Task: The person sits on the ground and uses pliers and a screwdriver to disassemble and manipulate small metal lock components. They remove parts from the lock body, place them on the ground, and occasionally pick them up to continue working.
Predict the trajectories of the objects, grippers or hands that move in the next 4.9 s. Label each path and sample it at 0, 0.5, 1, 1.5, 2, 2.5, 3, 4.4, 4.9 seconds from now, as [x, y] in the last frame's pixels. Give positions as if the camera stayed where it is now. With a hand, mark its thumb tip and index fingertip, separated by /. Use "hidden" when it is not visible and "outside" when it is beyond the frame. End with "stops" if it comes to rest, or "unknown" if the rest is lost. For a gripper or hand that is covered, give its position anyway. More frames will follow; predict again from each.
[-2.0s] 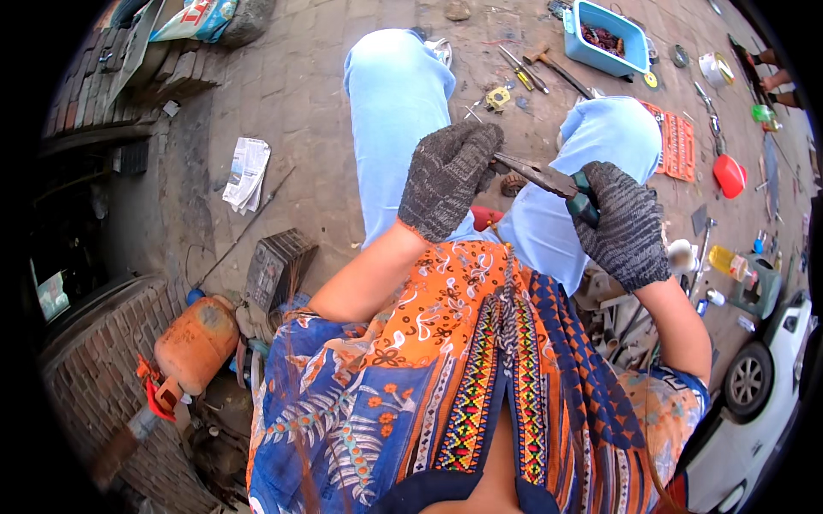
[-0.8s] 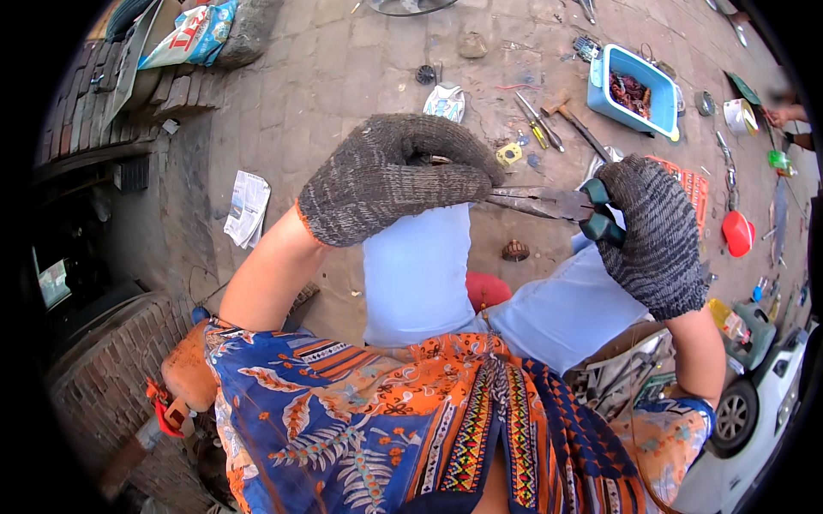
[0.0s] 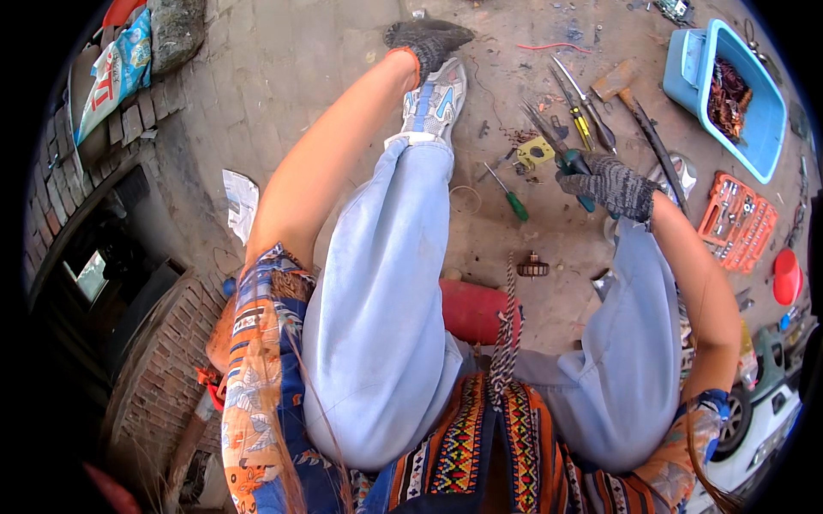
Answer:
green-handled needle-nose pliers: [562, 152] [553, 164] [553, 153] [533, 125] [526, 190] [508, 205] [516, 202] [528, 216] [528, 216]
short curved copper piece: hidden hidden hidden hidden [455, 56] [458, 34] outside hidden hidden
small dark and brass component: hidden hidden hidden hidden hidden hidden hidden [519, 146] [538, 154]
left hand: [453, 44]/[454, 35] [466, 28]/[458, 27] [448, 37]/[441, 31] [442, 26]/[437, 27] [446, 59]/[468, 39] [447, 34]/[457, 25] outside [502, 129]/[508, 122] [497, 127]/[506, 115]
right hand: [561, 187]/[562, 178] [551, 195]/[555, 186] [547, 182]/[549, 175] [533, 151]/[537, 152] [539, 204]/[538, 189] [537, 214]/[531, 201] [541, 210]/[539, 200] [537, 168]/[525, 145] [551, 167]/[543, 148]

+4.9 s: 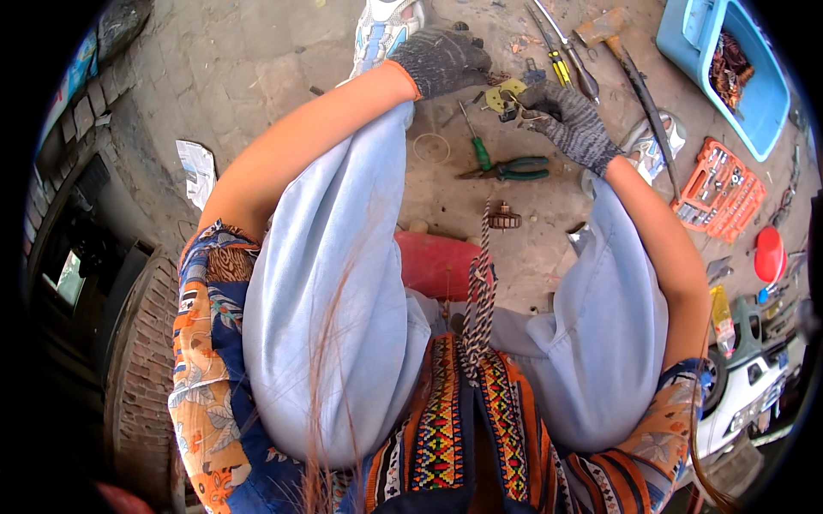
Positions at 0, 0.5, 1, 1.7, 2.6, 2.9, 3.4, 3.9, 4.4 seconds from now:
green-handled needle-nose pliers: [502, 170] [502, 170] [502, 170] [502, 170] [502, 170] [502, 170] [499, 173] [515, 163] [529, 76]
small dark and brass component: [517, 105] [588, 66] [581, 72] [577, 89] [553, 105] [539, 103] [537, 94] stops
thin copper wire with small terminal: [494, 77] [349, 13] [339, 12] [321, 11] hidden hidden [487, 7] [467, 16] [485, 16]
left hand: [470, 73]/[481, 60] [495, 51]/[510, 28] [540, 103]/[565, 48] [522, 55]/[565, 19] [485, 34]/[470, 19] [473, 33]/[459, 11] [479, 39]/[479, 29] [459, 41]/[466, 22] [478, 35]/[485, 22]
right hand: [530, 119]/[522, 97] [631, 84]/[596, 56] [568, 95]/[588, 71] [570, 123]/[576, 60] [549, 121]/[556, 110] [544, 113]/[555, 102] [516, 168]/[510, 160] [544, 183]/[528, 162] [546, 130]/[530, 92]

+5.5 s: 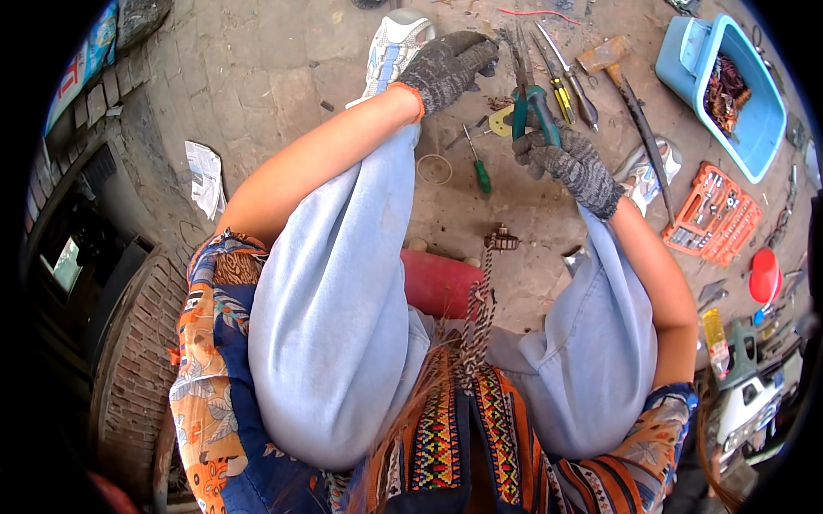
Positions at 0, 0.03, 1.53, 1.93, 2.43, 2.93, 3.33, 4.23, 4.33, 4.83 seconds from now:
green-handled needle-nose pliers: [530, 96] [530, 96] [524, 129] [524, 177] stops
thin copper wire with small terminal: [502, 37] [502, 37] [481, 62] hidden hidden hidden hidden hidden hidden hidden
small twisted copper wire bundle: hidden hidden hidden hidden hidden [517, 101] [553, 65] [556, 73] [565, 72] [600, 61]
left hand: [489, 54]/[493, 49] [488, 56]/[493, 49] [483, 76]/[471, 59] [479, 95]/[473, 76] [443, 0]/outside outside [542, 67]/[553, 69] [545, 74]/[551, 77] [551, 72]/[561, 65] [544, 74]/[552, 45]
right hand: [540, 149]/[523, 136] [539, 150]/[522, 137] [531, 167]/[517, 139] [543, 193]/[534, 171] [533, 161]/[530, 145] [531, 121]/[523, 103] [568, 75]/[560, 55] [570, 84]/[569, 61] [582, 78]/[577, 55] [625, 65]/[605, 51]

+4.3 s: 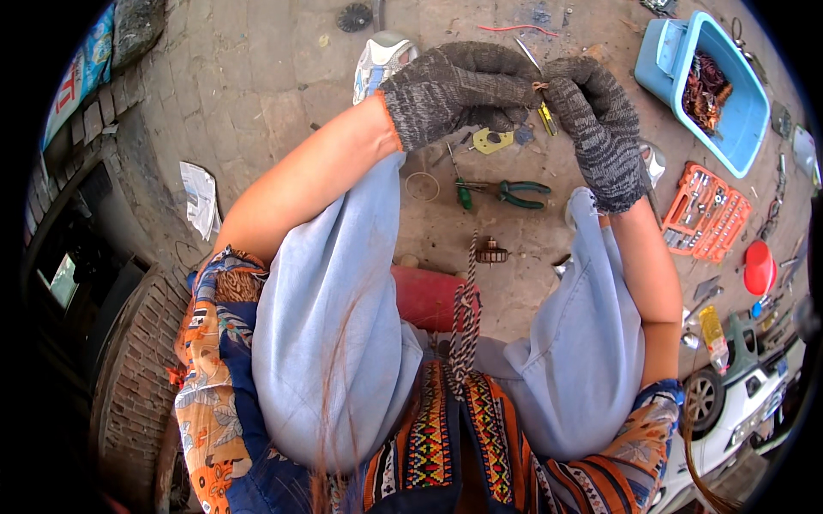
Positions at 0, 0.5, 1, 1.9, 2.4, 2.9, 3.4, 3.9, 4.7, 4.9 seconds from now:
small twisted copper wire bundle: [539, 86] [574, 72] [534, 88] [546, 81] [545, 78] [543, 94] [573, 80] [546, 93] [542, 82] [551, 94]
left hand: [524, 88]/[535, 80] [518, 90]/[526, 61] [510, 58]/[526, 59] [533, 77]/[536, 61] [528, 79]/[534, 72] [532, 113]/[535, 91] [454, 27]/[445, 22] [473, 22]/[469, 21] [532, 89]/[529, 75] [527, 75]/[537, 71]
right hand: [556, 91]/[551, 69] [598, 74]/[578, 62] [553, 97]/[544, 82] [561, 85]/[546, 74] [560, 89]/[556, 76] [555, 101]/[541, 86] [593, 83]/[579, 69] [566, 92]/[556, 84] [557, 95]/[550, 83] [566, 94]/[557, 79]

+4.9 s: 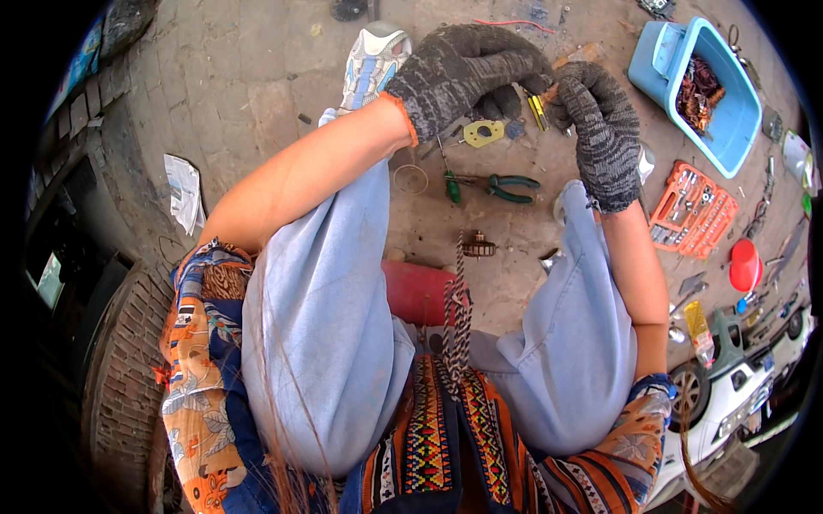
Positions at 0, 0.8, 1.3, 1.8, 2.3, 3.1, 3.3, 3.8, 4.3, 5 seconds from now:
small twisted copper wire bundle: [550, 90] [546, 92] [546, 118] [556, 123] [533, 120] [556, 108] [549, 122] [577, 98] [561, 124] [547, 127]
left hand: [529, 71]/[537, 67] [507, 102]/[531, 82] [499, 131]/[534, 119] [513, 134]/[551, 120] [480, 140]/[521, 132] [522, 134]/[557, 122] [529, 108]/[529, 133] [534, 82]/[515, 165] [534, 126]/[542, 123] [500, 139]/[530, 120]
right hand: [565, 91]/[556, 76] [558, 84]/[549, 82] [576, 119]/[578, 76] [551, 143]/[556, 112] [557, 121]/[544, 107] [569, 100]/[549, 105] [557, 126]/[552, 107] [571, 117]/[576, 97] [562, 130]/[566, 113] [565, 134]/[539, 132]

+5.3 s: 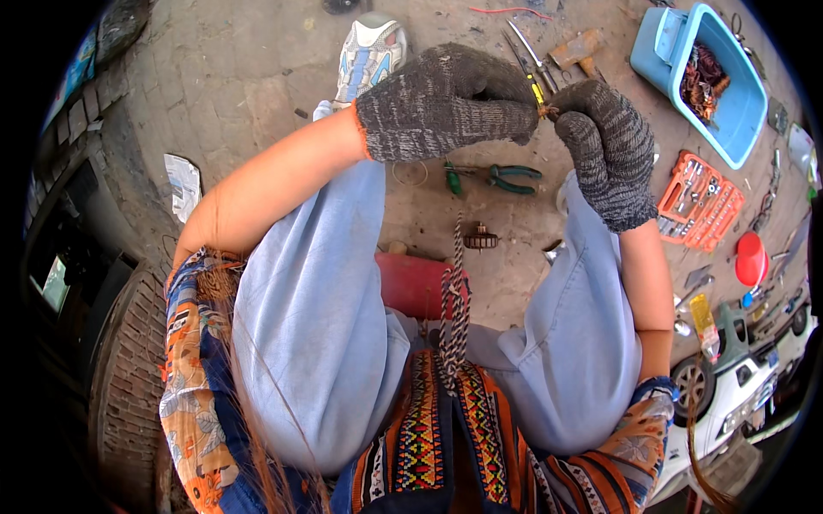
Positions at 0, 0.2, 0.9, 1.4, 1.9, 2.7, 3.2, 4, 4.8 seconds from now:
small twisted copper wire bundle: [547, 112] [543, 115] [554, 140] [560, 140] [561, 100] hidden hidden hidden hidden
left hand: [518, 125]/[526, 110] [520, 129]/[531, 110] [525, 144]/[542, 132] [491, 128]/[539, 116] [516, 82]/[528, 107] [509, 136]/[550, 102] [485, 145]/[527, 127] [458, 53]/[450, 38] outside
right hand: [564, 115]/[555, 101] [551, 123]/[543, 105] [564, 146]/[552, 123] [561, 143]/[540, 117] [582, 109]/[564, 97] [566, 147]/[555, 113] [549, 152]/[536, 127] outside outside

